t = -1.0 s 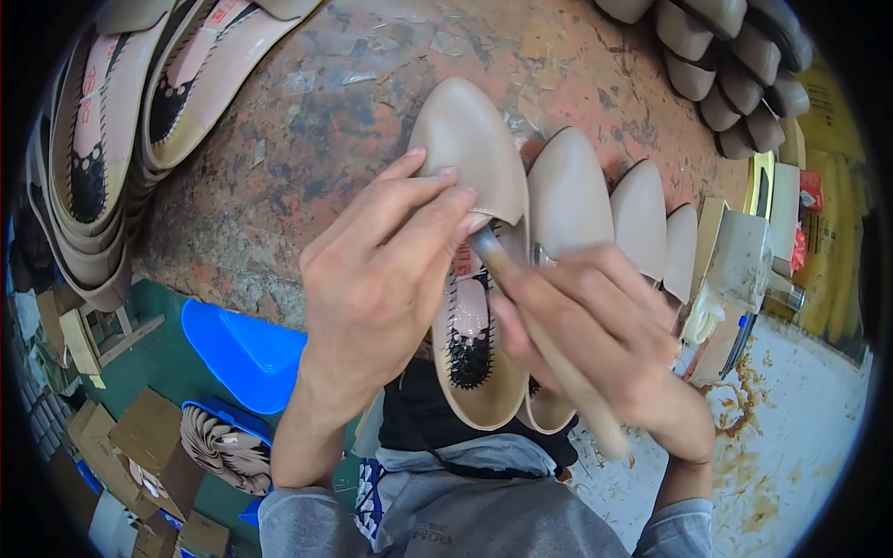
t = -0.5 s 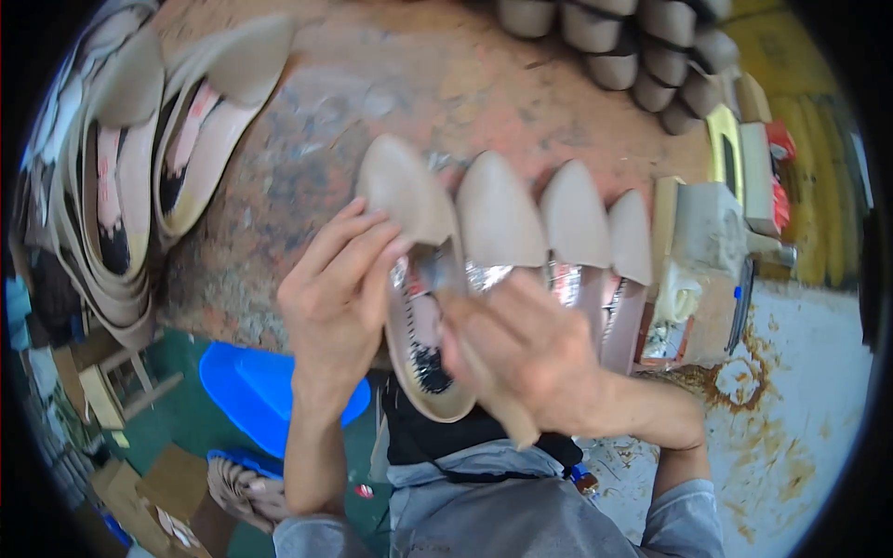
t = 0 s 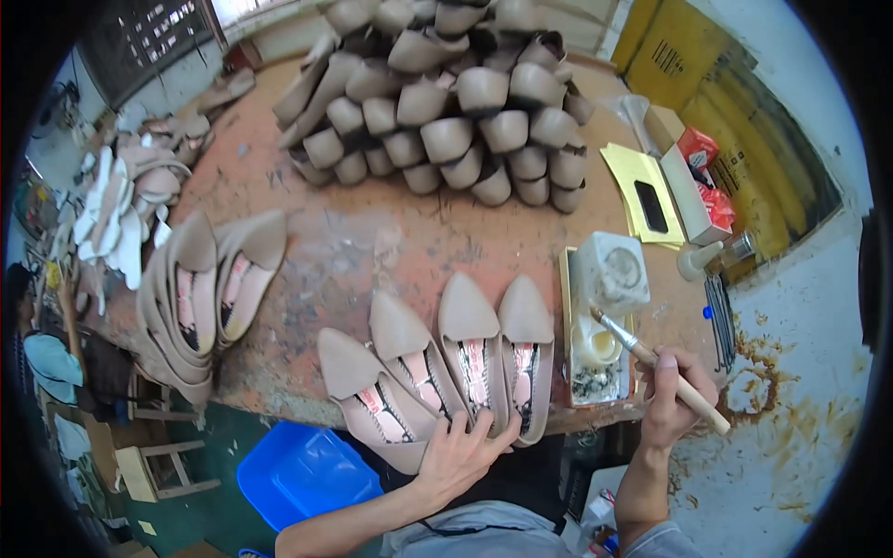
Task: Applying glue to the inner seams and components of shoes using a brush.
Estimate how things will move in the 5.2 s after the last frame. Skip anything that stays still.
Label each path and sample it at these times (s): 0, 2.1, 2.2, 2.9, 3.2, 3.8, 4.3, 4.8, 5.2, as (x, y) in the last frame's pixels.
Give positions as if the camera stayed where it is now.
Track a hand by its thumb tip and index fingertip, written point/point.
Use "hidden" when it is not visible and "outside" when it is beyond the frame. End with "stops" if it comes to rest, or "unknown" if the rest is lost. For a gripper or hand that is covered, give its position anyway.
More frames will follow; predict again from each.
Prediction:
wooden-handled glue brush: (659, 368) (658, 336) (656, 339) (530, 370) (538, 378) (673, 379) (652, 374) (653, 393) (577, 390)
beige pointed loafer: (251, 272) (383, 303) (388, 299) (502, 335) (511, 329) (521, 358) (523, 353) (524, 349) (522, 343)
beige pointed loafer: hidden (329, 276) (328, 274) (457, 346) stops
beige pointed loafer: hidden (273, 311) (272, 313) (343, 318) (391, 324) (410, 337) stops
beige pointed loafer: hidden hidden hidden (295, 319) (337, 342) (354, 346) stops
left hand: (498, 445)/(518, 414) (321, 321)/(317, 308) (333, 321)/(327, 305) (318, 359)/(308, 330) (470, 404)/(435, 364) (525, 341)/(554, 318) (522, 339)/(534, 318) (507, 344)/(510, 335) (503, 345)/(503, 337)
right hand: (666, 353)/(656, 352) (669, 331)/(653, 311) (668, 332)/(652, 312) (511, 393)/(518, 357) (526, 390)/(523, 366) (661, 368)/(661, 361) (640, 370)/(643, 362) (640, 380)/(641, 375) (566, 394)/(568, 376)

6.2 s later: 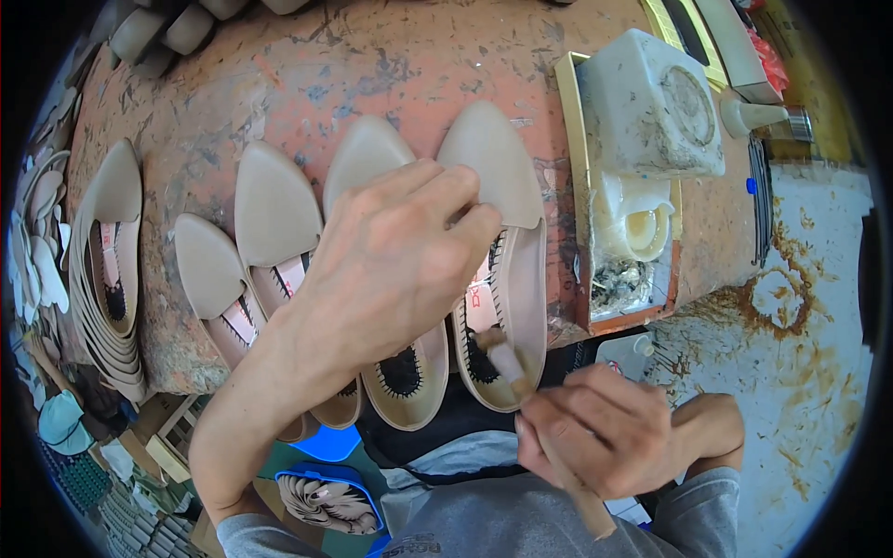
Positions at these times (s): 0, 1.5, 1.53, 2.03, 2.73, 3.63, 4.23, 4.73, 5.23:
wooden-handled glue brush: (547, 432) (570, 406) (531, 398) (471, 397) (434, 365) (704, 353) (516, 448) (419, 437) (414, 411)
beige pointed loafer: (386, 269) (398, 273) (395, 274) (390, 274) (390, 275) (425, 270) stops
beige pointed loafer: (283, 269) (283, 269) (283, 269) (283, 269) (283, 269) (346, 295) (327, 300) (320, 297) (329, 295)
left hand: (463, 247)/(459, 236) (364, 257)/(359, 244) (359, 262)/(359, 245) (359, 266)/(362, 246) (357, 263)/(363, 238) (316, 260)/(336, 175) (315, 278)/(304, 260) (313, 285)/(309, 263) (316, 276)/(310, 258)
right hand: (534, 401)/(534, 378) (597, 415)/(620, 374) (528, 400)/(531, 361) (473, 405)/(441, 382) (437, 359)/(412, 321) (691, 324)/(697, 320) (509, 464)/(535, 434) (416, 433)/(383, 413) (410, 383)/(383, 361)

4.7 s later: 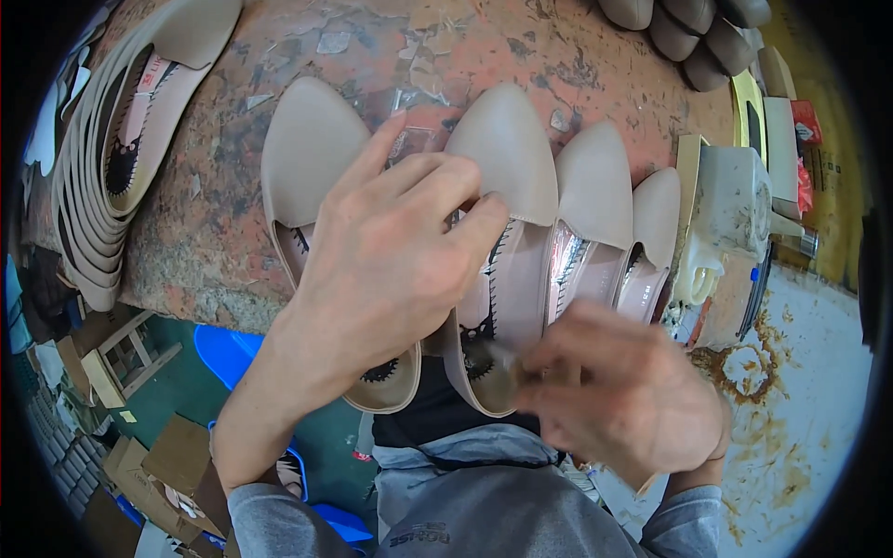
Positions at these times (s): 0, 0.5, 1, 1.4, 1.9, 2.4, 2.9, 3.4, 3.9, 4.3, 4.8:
wooden-handled glue brush: (565, 412) (549, 387) (699, 406) (737, 355) (740, 364) (519, 372) (521, 346) (485, 426) (768, 351) (752, 333) (745, 338)
beige pointed loafer: (647, 258) (647, 258) (647, 258) (647, 258) (647, 258) (647, 258) (647, 258) (647, 258) (647, 258) (624, 291) hidden
beige pointed loafer: (498, 248) (501, 250) (510, 249) (510, 249) (510, 249) (510, 249) (510, 249) (510, 249) (510, 249) (513, 224) hidden
beige pointed loafer: (324, 237) (324, 237) (352, 261) (386, 274) (402, 261) (406, 263) (409, 255) (410, 257) (394, 244) (406, 248) hidden
left hand: (466, 231)/(484, 207) (472, 224)/(484, 203) (307, 221)/(371, 123) (348, 188)/(387, 132) (348, 243)/(373, 159) (376, 237)/(370, 215) (385, 236)/(379, 210) (378, 233)/(376, 210) (546, 408)/(576, 345) (537, 374)/(553, 359) unknown
right hand: (551, 408)/(532, 386) (539, 360)/(537, 332) (696, 399)/(701, 393) (728, 336)/(729, 328) (731, 346)/(735, 344) (498, 372)/(492, 349) (488, 369)/(462, 351) (475, 365)/(461, 337) (780, 356)/(772, 337) (763, 327)/(755, 310) (760, 332)/(751, 312)

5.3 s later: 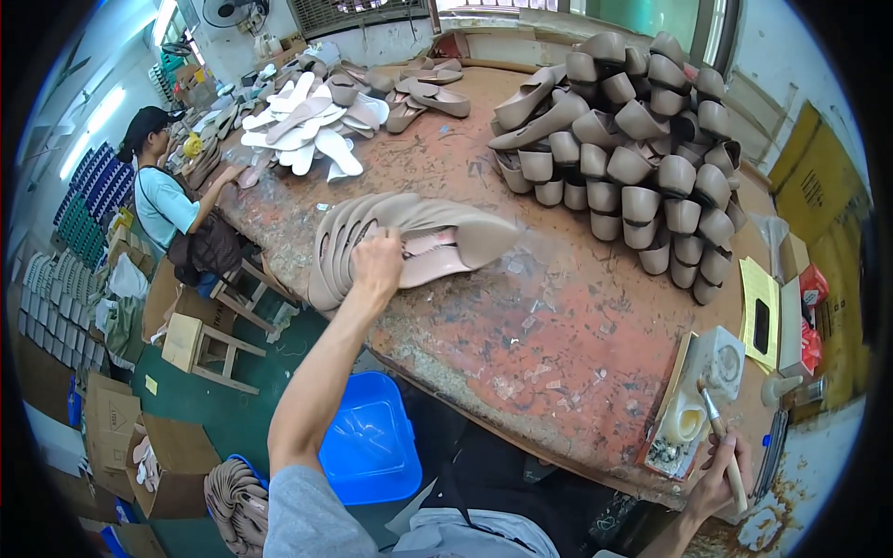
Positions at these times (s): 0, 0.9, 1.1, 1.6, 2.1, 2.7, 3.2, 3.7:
wooden-handled glue brush: (724, 446) (657, 419) (637, 399) (640, 455) (718, 466) (708, 466) (720, 457) (648, 450)
beige pointed loafer: (449, 248) (639, 372) (638, 373) (647, 382) (627, 394) (625, 410) (627, 404) (630, 402)
beige pointed loafer: hidden (592, 359) (591, 356) (600, 377) stops
beige pointed loafer: hidden (523, 319) (526, 327) (550, 350) stops
left hand: (390, 245)/(391, 239) (582, 360)/(531, 338) (577, 368)/(537, 340) (583, 421)/(592, 378) (643, 368)/(658, 353) (627, 398)/(648, 379) (616, 396)/(625, 387) (617, 394)/(630, 387)
right hand: (731, 439)/(727, 433) (625, 428)/(658, 401) (605, 416)/(630, 387) (614, 463)/(629, 446) (714, 454)/(716, 449) (708, 450)/(711, 447) (709, 453)/(710, 452) (634, 452)/(639, 435)

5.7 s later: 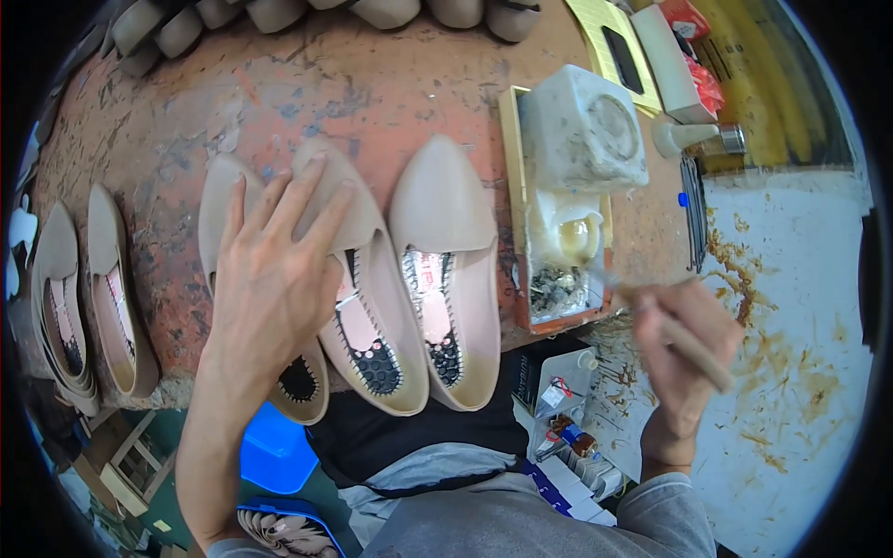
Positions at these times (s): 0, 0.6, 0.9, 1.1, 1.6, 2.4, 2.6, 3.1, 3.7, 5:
wooden-handled glue brush: (659, 324) (431, 351) (453, 387) (450, 376) (416, 365) (657, 316) (652, 339) (656, 320) (342, 380) (594, 337)
beige pointed loafer: (251, 286) (251, 286) (251, 286) (251, 286) (251, 286) (262, 289) (262, 287) (277, 302) (264, 295) (259, 295)
left hand: (313, 250)/(334, 201) (322, 270)/(327, 252) (320, 270)/(323, 252) (322, 269)/(326, 248) (323, 263)/(325, 246) (225, 260)/(272, 190) (228, 253)/(271, 185) (252, 262)/(262, 200) (255, 280)/(244, 262) (355, 364)/(315, 303)
right hand: (652, 290)/(653, 293) (410, 354)/(394, 333) (442, 405)/(414, 385) (419, 346)/(395, 328) (406, 363)/(387, 331) (645, 293)/(645, 288) (639, 304)/(641, 302) (631, 308)/(635, 304) (324, 390)/(307, 373) (577, 335)/(574, 299)

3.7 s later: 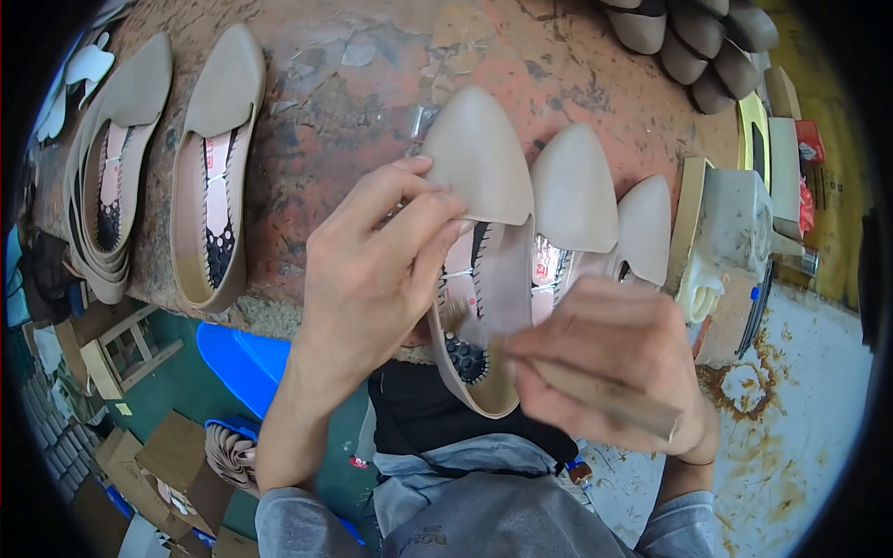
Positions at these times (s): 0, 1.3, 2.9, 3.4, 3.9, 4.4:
wooden-handled glue brush: (565, 374) (734, 385) (725, 376) (731, 378) (738, 381) (744, 379)
beige pointed loafer: (218, 170) (218, 170) (218, 170) (218, 170) (715, 293) (700, 335)
beige pointed loafer: (126, 146) (126, 146) (164, 85) (289, 118) (593, 139) (604, 249)
beige pointed loafer: hidden hidden (100, 171) (204, 92) (423, 127) (425, 224)
left hand: (449, 226)/(455, 203) (525, 351)/(538, 283) (111, 131)/(118, 131) (220, 135)/(197, 129) (556, 300)/(553, 210) (611, 281)/(653, 235)
right hand: (527, 378)/(525, 357) (727, 381)/(733, 355) (738, 367)/(736, 345) (737, 373)/(737, 358) (739, 379)/(747, 365) (739, 362)/(740, 361)

